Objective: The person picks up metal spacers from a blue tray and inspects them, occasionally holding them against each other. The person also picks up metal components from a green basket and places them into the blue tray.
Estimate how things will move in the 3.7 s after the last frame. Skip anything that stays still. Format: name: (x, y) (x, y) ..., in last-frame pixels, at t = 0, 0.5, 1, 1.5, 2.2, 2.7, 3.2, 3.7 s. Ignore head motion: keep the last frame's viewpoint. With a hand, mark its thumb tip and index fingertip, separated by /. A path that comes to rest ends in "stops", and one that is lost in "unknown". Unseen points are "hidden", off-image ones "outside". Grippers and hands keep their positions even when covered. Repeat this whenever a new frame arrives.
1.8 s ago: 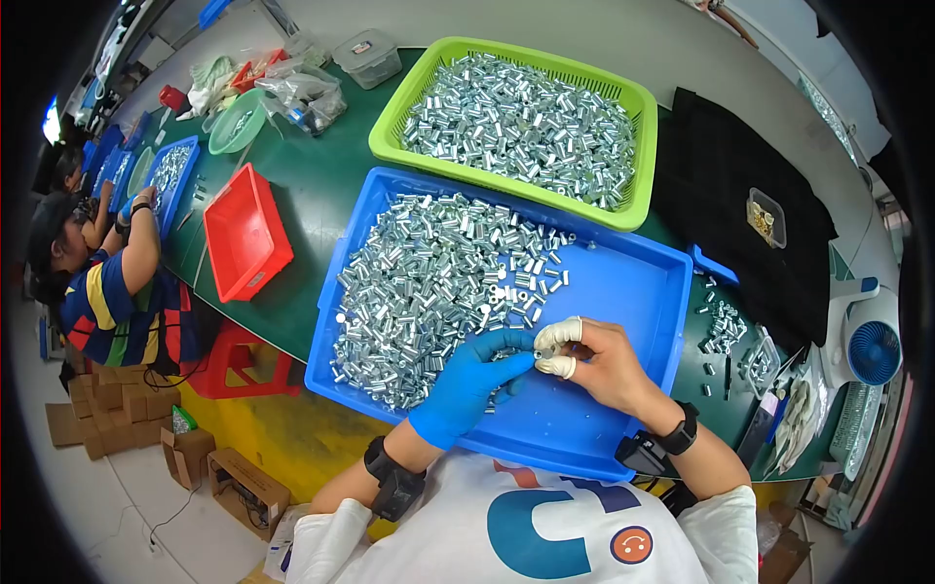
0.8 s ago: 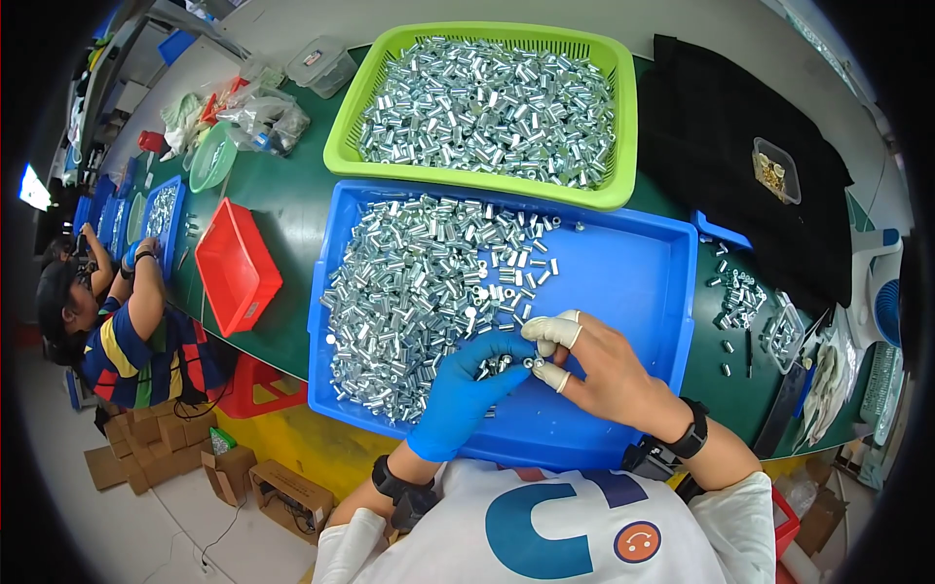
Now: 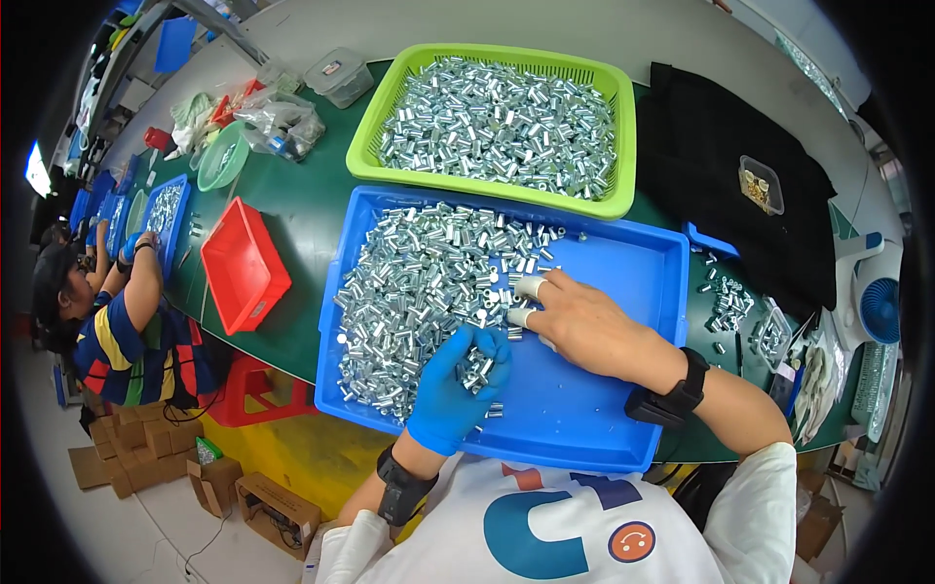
handful of silver metal spacers: (475, 369) (485, 352) (496, 360) (507, 367) (506, 413) (509, 412) (488, 95) hidden
left hand: (464, 322)/(498, 337) (507, 337)/(520, 326) (512, 347)/(505, 339) (524, 372)/(526, 355) (522, 426)/(522, 405) (529, 400)/(538, 384) (513, 90)/(500, 89) (531, 278)/(548, 274)
right hand: (546, 328)/(525, 309) (581, 344)/(569, 333) (568, 339)/(555, 334) (547, 375)/(546, 357) (538, 423)/(538, 401) (536, 412)/(538, 390) (579, 299)/(569, 272) (591, 297)/(581, 284)

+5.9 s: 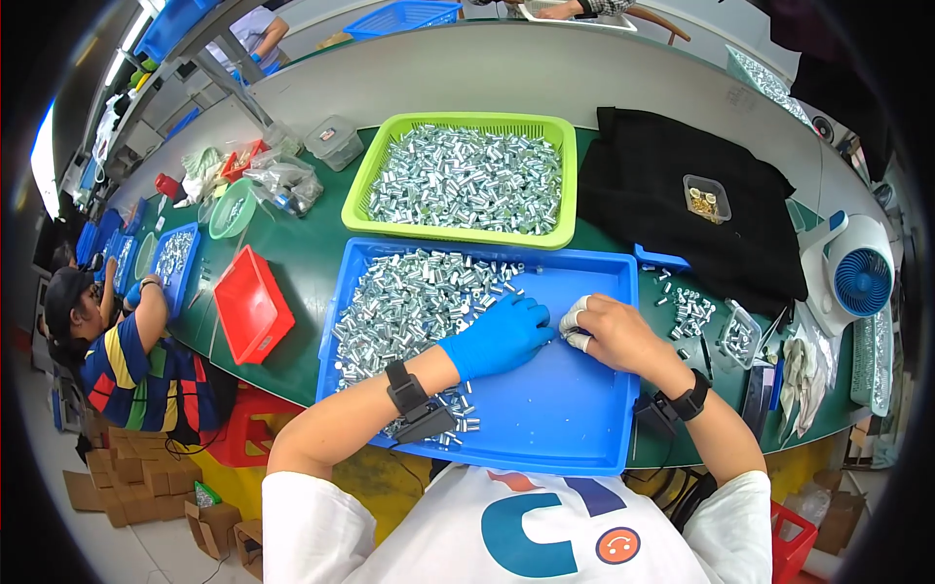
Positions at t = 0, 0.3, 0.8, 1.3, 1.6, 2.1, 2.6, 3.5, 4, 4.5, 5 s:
handful of silver metal spacers: (557, 334) (564, 330) (514, 389) (515, 400) (513, 398) (483, 392) (471, 388) (507, 352) (524, 334) (511, 376) (504, 412)
left hand: (538, 346)/(545, 339) (547, 342)/(551, 332) (509, 397)/(516, 383) (508, 410)/(518, 390) (507, 406)/(516, 390) (492, 360)/(510, 374) (491, 354)/(503, 361) (536, 365)/(529, 353) (526, 335)/(518, 327) (519, 382)/(520, 373) (514, 421)/(517, 404)
right hand: (575, 339)/(569, 330) (578, 336)/(573, 325) (525, 401)/(526, 384) (522, 412)/(530, 392) (520, 413)/(529, 394) (553, 302)/(539, 272) (525, 300)/(496, 283) (566, 368)/(566, 356) (567, 354)/(561, 335) (558, 376)/(553, 359) (525, 425)/(527, 404)

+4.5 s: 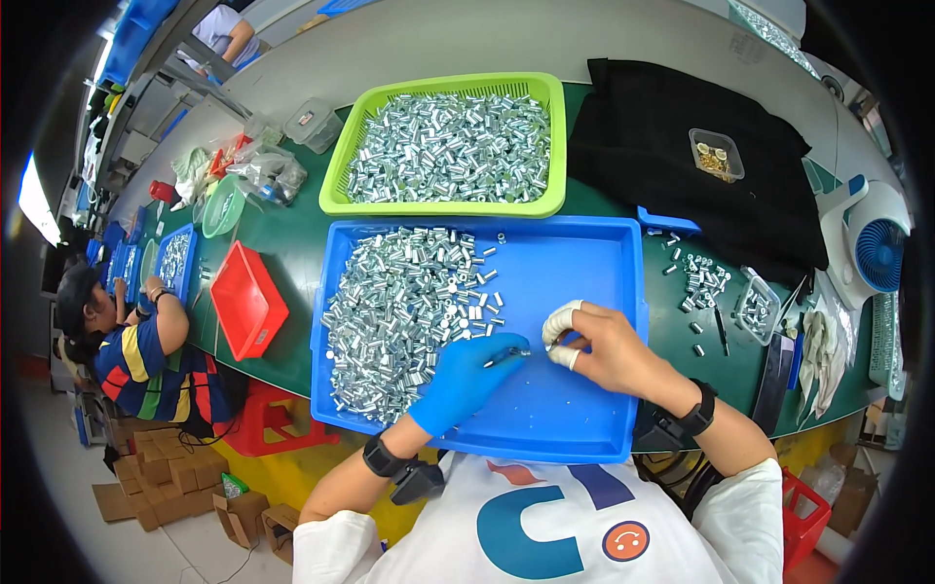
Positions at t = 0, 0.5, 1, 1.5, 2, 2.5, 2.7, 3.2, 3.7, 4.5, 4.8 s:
handful of silver metal spacers: (507, 353) (498, 394) (468, 380) (492, 353) (514, 328) (498, 370) (496, 374) (497, 369) (506, 377) (475, 376) (473, 374)
left hand: (516, 360)/(516, 350) (509, 404)/(512, 385) (482, 347)/(496, 340) (493, 268)/(489, 254) (519, 339)/(522, 321) (504, 376)/(510, 353) (506, 380)/(511, 359) (507, 376)/(511, 355) (500, 382)/(514, 364) (481, 345)/(500, 350) (520, 339)/(515, 319)
right hand: (555, 354)/(549, 336) (520, 409)/(521, 386) (515, 295)/(507, 279) (535, 260)/(536, 254) (540, 339)/(539, 323) (520, 372)/(506, 364) (520, 372)/(508, 357) (524, 371)/(523, 350) (521, 384)/(530, 362) (501, 274)/(505, 265) (521, 283)/(516, 270)

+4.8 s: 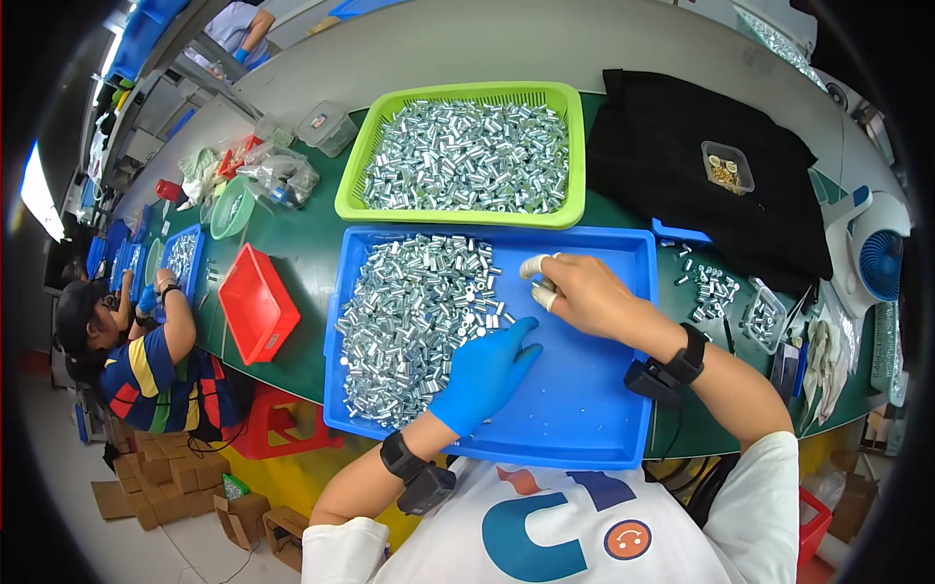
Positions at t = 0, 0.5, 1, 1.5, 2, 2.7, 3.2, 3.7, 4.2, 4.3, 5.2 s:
handful of silver metal spacers: (492, 383) (489, 379) (486, 375) (509, 377) (511, 392) (511, 394) (492, 380) (502, 332) hidden hidden hidden
left hand: (538, 348)/(532, 328) (510, 332)/(506, 318) (503, 351)/(515, 344) (518, 383)/(520, 365) (519, 402)/(523, 387) (522, 408)/(521, 393) (507, 394)/(510, 377) (527, 333)/(531, 317) (486, 191)/(479, 188) (488, 281)/(478, 267) (494, 350)/(493, 334)
right hand: (539, 293)/(535, 280) (540, 321)/(536, 314) (549, 323)/(544, 315) (528, 378)/(530, 366) (535, 399)/(540, 378) (532, 405)/(540, 385) (536, 402)/(537, 382) (560, 358)/(557, 328) (539, 325)/(539, 308) (527, 321)/(532, 308) (528, 336)/(527, 331)

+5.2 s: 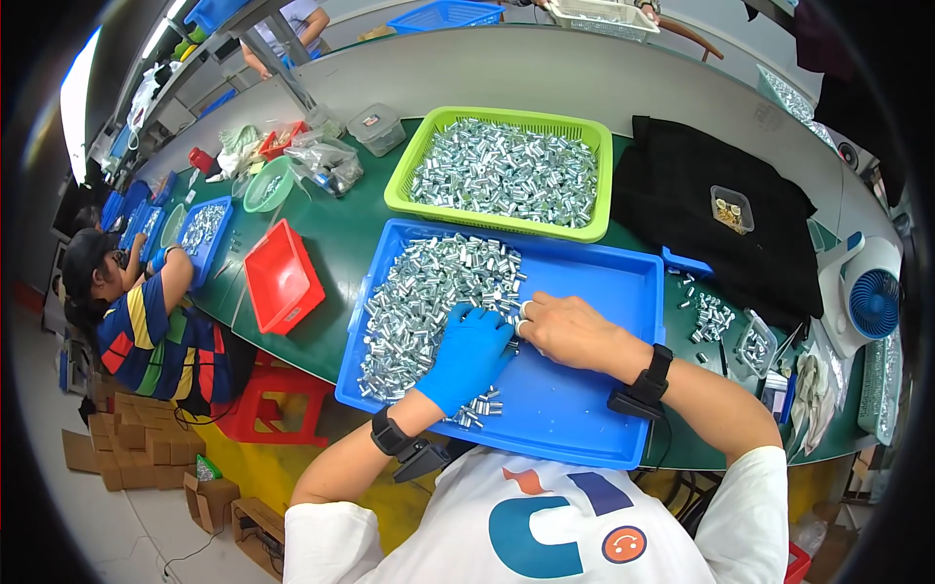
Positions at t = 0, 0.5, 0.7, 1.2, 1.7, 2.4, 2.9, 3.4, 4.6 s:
handful of silver metal spacers: hidden (523, 343) (527, 356) (532, 377) (536, 374) (546, 368) (544, 362) (545, 367) (545, 347)
left hand: (507, 352)/(508, 336) (514, 354)/(518, 344) (520, 370)/(520, 353) (521, 390)/(524, 367) (527, 389)/(528, 372) (527, 386)/(534, 367) (525, 368)/(525, 335) (528, 375)/(533, 336) (520, 373)/(524, 358)
right hand: (541, 340)/(541, 336) (543, 337)/(540, 330) (534, 369)/(531, 352) (544, 386)/(538, 363) (548, 379)/(539, 358) (552, 375)/(545, 357) (553, 370)/(548, 354) unknown

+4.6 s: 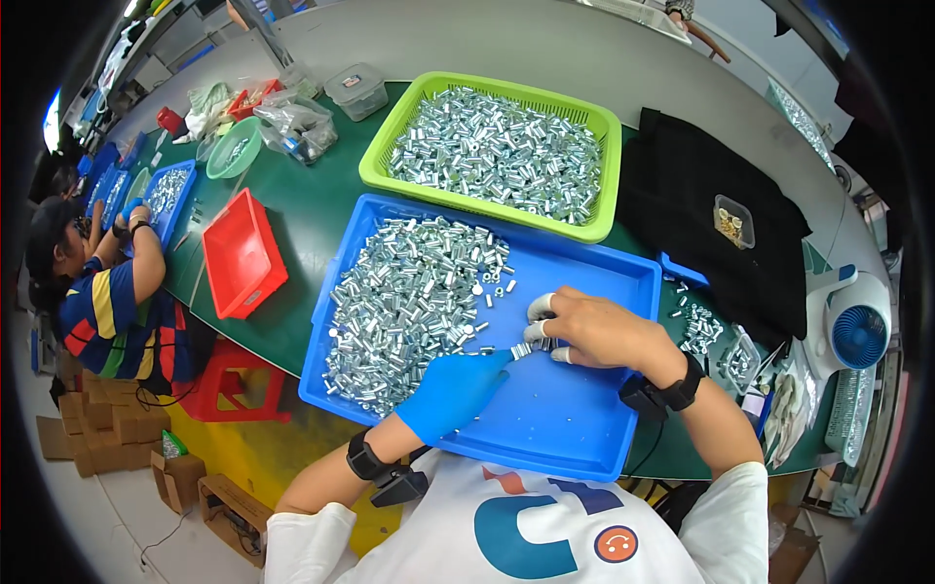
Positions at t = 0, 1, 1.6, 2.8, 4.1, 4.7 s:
handful of silver metal spacers: hidden (525, 345) (529, 351) (527, 407) (487, 366) (482, 423)
left hand: (501, 374)/(505, 357) (520, 360)/(503, 353) (529, 351)/(518, 342) (519, 416)/(526, 400) (498, 368)/(504, 354) (501, 435)/(508, 417)
right hand: (558, 350)/(531, 330) (585, 359)/(584, 344) (580, 366)/(577, 354) (544, 411)/(549, 393) (558, 375)/(550, 363) (526, 428)/(526, 411)

